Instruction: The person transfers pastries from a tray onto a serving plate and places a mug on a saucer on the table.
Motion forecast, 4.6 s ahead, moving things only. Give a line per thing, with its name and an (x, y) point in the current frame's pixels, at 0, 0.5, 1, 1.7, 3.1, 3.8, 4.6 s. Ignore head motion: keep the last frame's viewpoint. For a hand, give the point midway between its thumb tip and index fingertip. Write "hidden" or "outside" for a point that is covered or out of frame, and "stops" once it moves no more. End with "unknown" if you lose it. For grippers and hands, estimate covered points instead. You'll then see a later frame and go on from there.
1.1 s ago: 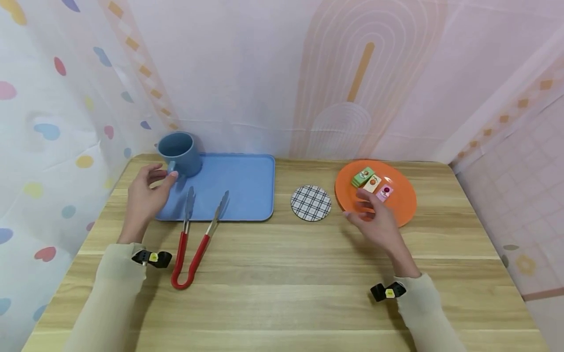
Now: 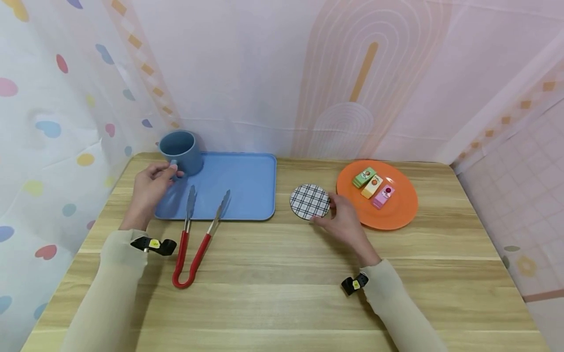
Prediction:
blue mug: (182, 154) (181, 154) (181, 154) (183, 153) (203, 150) (228, 157) (253, 164)
left hand: (165, 165) (166, 166) (168, 167) (166, 167) (182, 168) (205, 175) (228, 181)

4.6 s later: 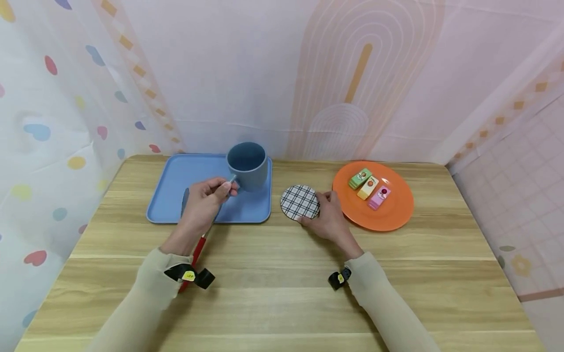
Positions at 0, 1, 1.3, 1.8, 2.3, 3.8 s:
blue mug: (248, 166) (275, 175) (282, 177) (295, 181) (303, 186) (304, 190)
left hand: (222, 184) (248, 192) (254, 194) (267, 197) (275, 203) (235, 196)

